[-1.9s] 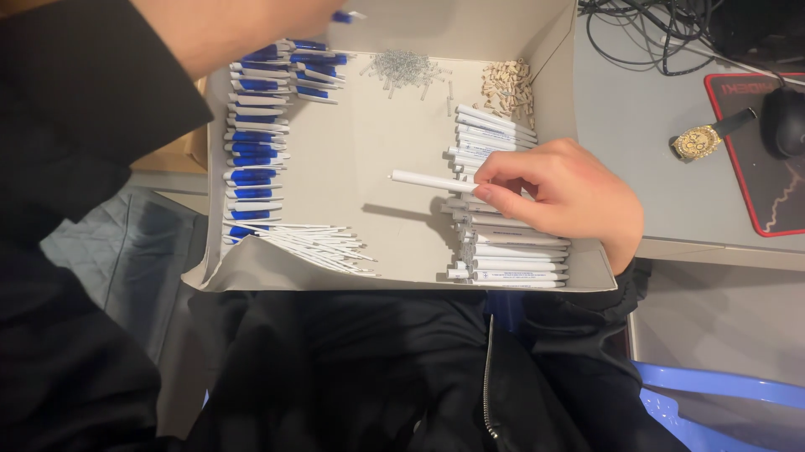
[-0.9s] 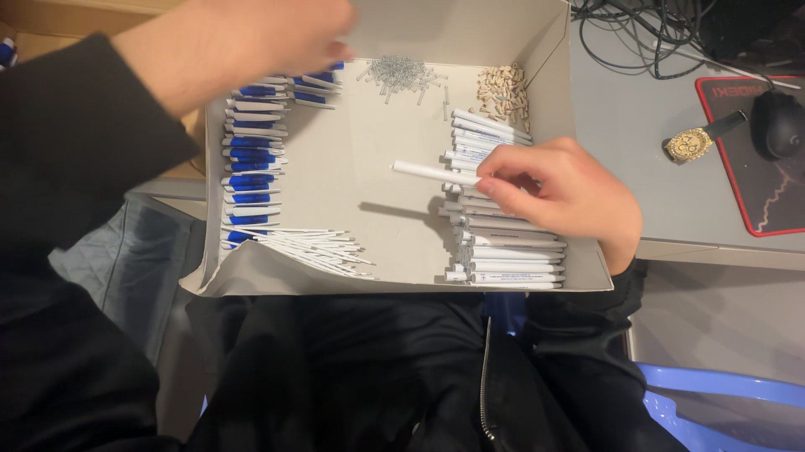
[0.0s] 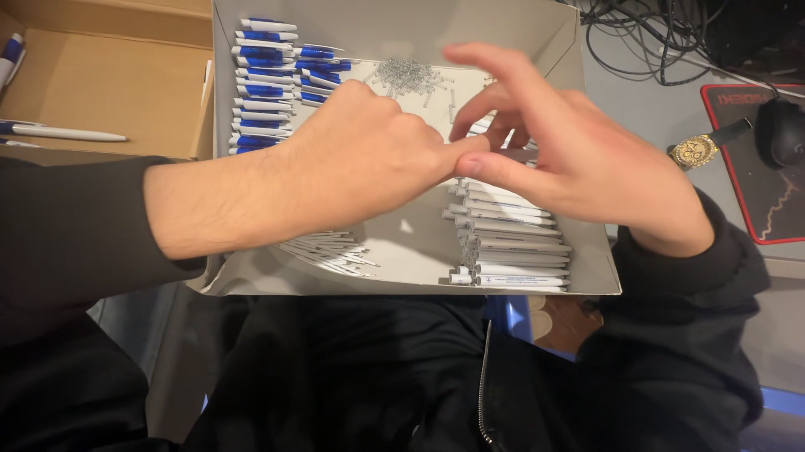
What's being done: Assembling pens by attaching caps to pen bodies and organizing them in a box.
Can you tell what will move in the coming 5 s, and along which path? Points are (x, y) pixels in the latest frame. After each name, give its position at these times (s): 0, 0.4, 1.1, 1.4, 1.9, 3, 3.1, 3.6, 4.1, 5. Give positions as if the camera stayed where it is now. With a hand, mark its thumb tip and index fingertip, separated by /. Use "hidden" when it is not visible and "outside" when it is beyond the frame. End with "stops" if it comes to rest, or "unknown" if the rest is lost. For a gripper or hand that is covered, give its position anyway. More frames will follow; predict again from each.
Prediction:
white pen barrel: (501, 154) (498, 156) (488, 179) (481, 161) (488, 109) (445, 37) (450, 36) (490, 131) (498, 255) hidden
thin white ink refill: hidden hidden (441, 186) (426, 179) (385, 192) (308, 232) (310, 232) hidden hidden hidden
left hand: (411, 147)/(452, 148) (426, 179)/(448, 154) (423, 196)/(393, 186) (379, 183)/(359, 188) (309, 177)/(307, 192) (253, 210)/(259, 230) (255, 207)/(274, 217) (236, 86)/(267, 83) (110, 109)/(113, 74) (111, 135)/(116, 134)
right hand: (460, 163)/(447, 58) (464, 176)/(454, 119) (471, 179)/(458, 172) (490, 167)/(470, 151) (487, 109)/(477, 113) (451, 38)/(431, 36) (454, 40)/(444, 42) (488, 145)/(459, 138) (510, 260)/(493, 251) (503, 267)/(495, 250)

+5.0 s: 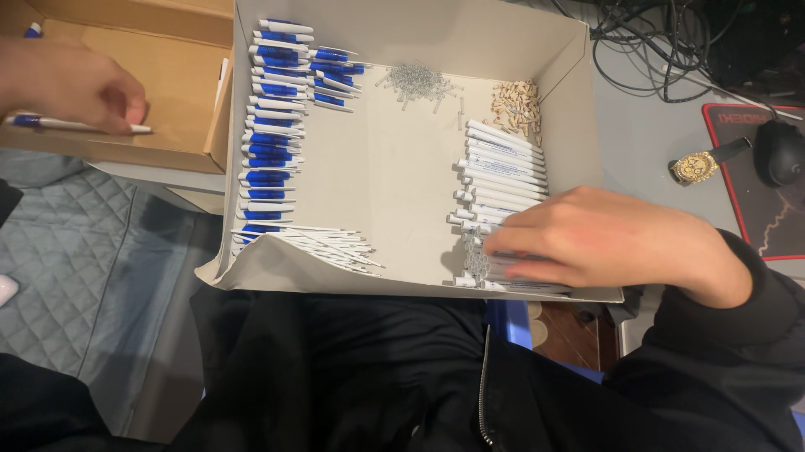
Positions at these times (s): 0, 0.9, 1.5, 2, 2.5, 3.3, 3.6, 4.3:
white pen barrel: (97, 127) (407, 166) (456, 182) (456, 190) (462, 187) (465, 189) stops
blue and white pen cap: (26, 121) (231, 154) (378, 178) (382, 186) (394, 185) (397, 187) (397, 190) (399, 198)
left hand: (122, 128)/(127, 127) (391, 162)/(417, 157) (379, 197)/(404, 172) (374, 197)/(394, 183) (382, 203)/(396, 180) (375, 190)/(392, 183) (376, 192)/(393, 190) (377, 200)/(384, 218)
right hand: (509, 274)/(501, 256) (482, 216)/(492, 185) (517, 187)/(544, 219) (491, 206)/(496, 207) (499, 184)/(514, 218) (502, 184)/(520, 219) (506, 185)/(528, 219) (510, 183)/(518, 214)

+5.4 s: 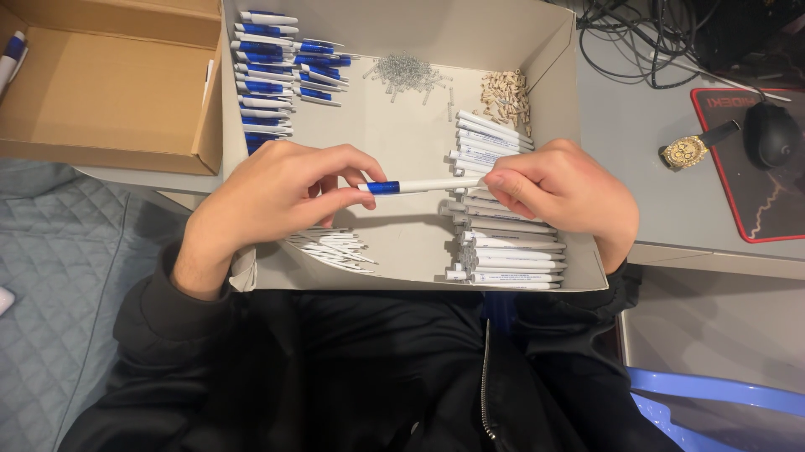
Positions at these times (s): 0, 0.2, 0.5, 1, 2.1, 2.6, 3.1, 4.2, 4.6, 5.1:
left hand: (366, 193)/(377, 185) (363, 191)/(376, 186) (365, 197)/(377, 196) (367, 192)/(375, 201) (360, 183)/(362, 210) (358, 181)/(362, 212) (358, 180)/(343, 219) (364, 197)/(379, 181) (361, 190)/(378, 187) (354, 181)/(372, 196)
right hand: (496, 174)/(524, 208) (498, 174)/(522, 206) (502, 174)/(520, 208) (498, 176)/(510, 208) (488, 185)/(501, 205) (485, 192)/(492, 203) (482, 194)/(489, 200) (490, 173)/(498, 208) (491, 175)/(495, 204) (488, 177)/(492, 203)

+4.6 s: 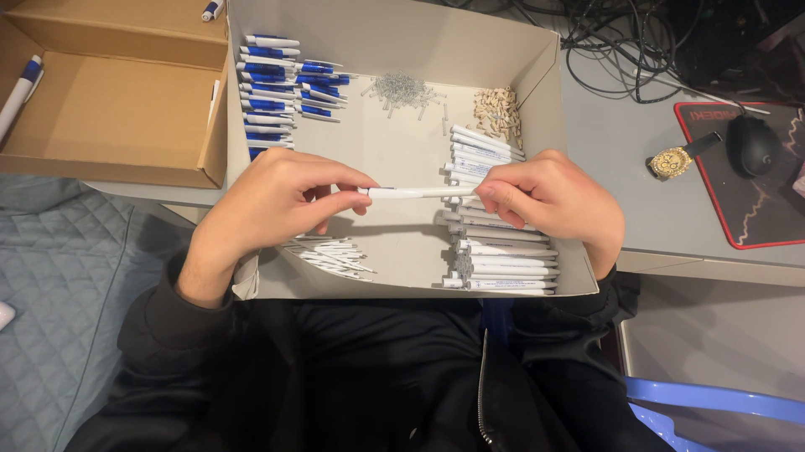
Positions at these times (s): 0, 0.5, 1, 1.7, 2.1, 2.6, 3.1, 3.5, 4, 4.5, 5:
left hand: (359, 200)/(375, 198) (352, 192)/(369, 206) (356, 187)/(358, 221) (372, 209)/(380, 170) (357, 200)/(371, 196) (350, 193)/(367, 205) (356, 188)/(360, 222) (357, 186)/(357, 224) (367, 208)/(373, 178) (355, 196)/(370, 194) (352, 191)/(365, 203)
right hand: (483, 185)/(488, 213) (481, 187)/(485, 213) (480, 195)/(473, 203) (482, 183)/(481, 205) (482, 178)/(492, 212) (483, 188)/(480, 207) (484, 194)/(475, 196) (482, 196)/(474, 193) (483, 176)/(487, 207) (480, 177)/(497, 211) (483, 185)/(474, 199)

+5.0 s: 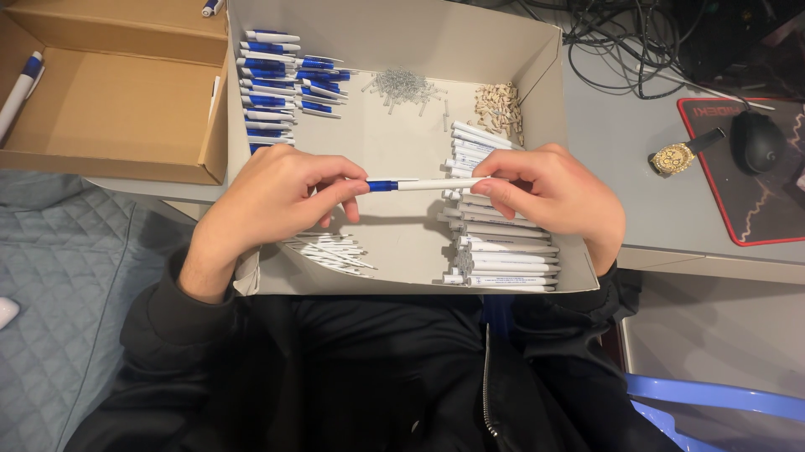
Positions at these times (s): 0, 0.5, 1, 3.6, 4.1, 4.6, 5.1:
blue and white pen cap: (380, 186) (375, 182) (378, 169) (348, 35) (321, 68) hidden hidden
left hand: (352, 186)/(365, 198) (354, 173)/(355, 208) (352, 168)/(356, 196) (333, 37)/(324, 42) (299, 68)/(293, 75) (321, 86)/(336, 74) (316, 117)/(334, 106)

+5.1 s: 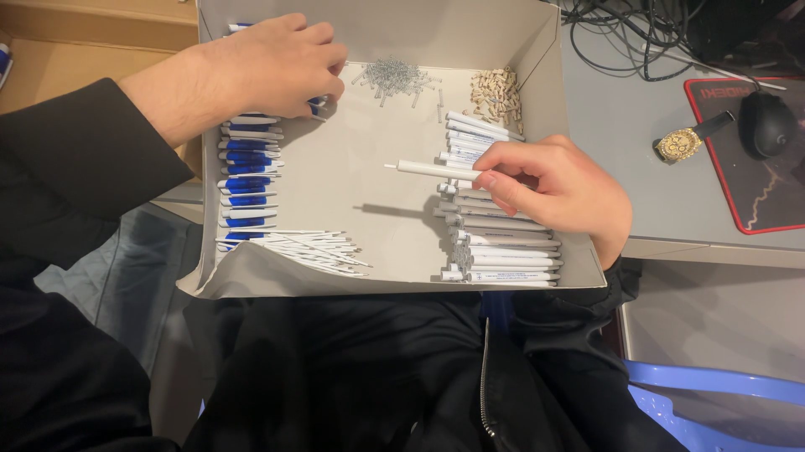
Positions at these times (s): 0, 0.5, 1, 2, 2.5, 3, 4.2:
white pen barrel: (452, 172) (451, 173) (453, 172) (476, 179) (475, 168) stops
thin white ink refill: (391, 166) (390, 165) hidden hidden (399, 161) (369, 161) (301, 229)
left hand: (306, 109)/(324, 97) (308, 116)/(322, 81) (403, 191)/(421, 152) (353, 171)/(403, 151) (302, 169)/(352, 157) (280, 164)/(319, 161) (270, 235)/(272, 229)
right hand: (482, 179)/(482, 188) (481, 178)/(483, 190) (482, 179)/(482, 186) (478, 186)/(469, 178) (483, 175)/(474, 168) (483, 172)/(477, 167) (489, 171)/(469, 172)

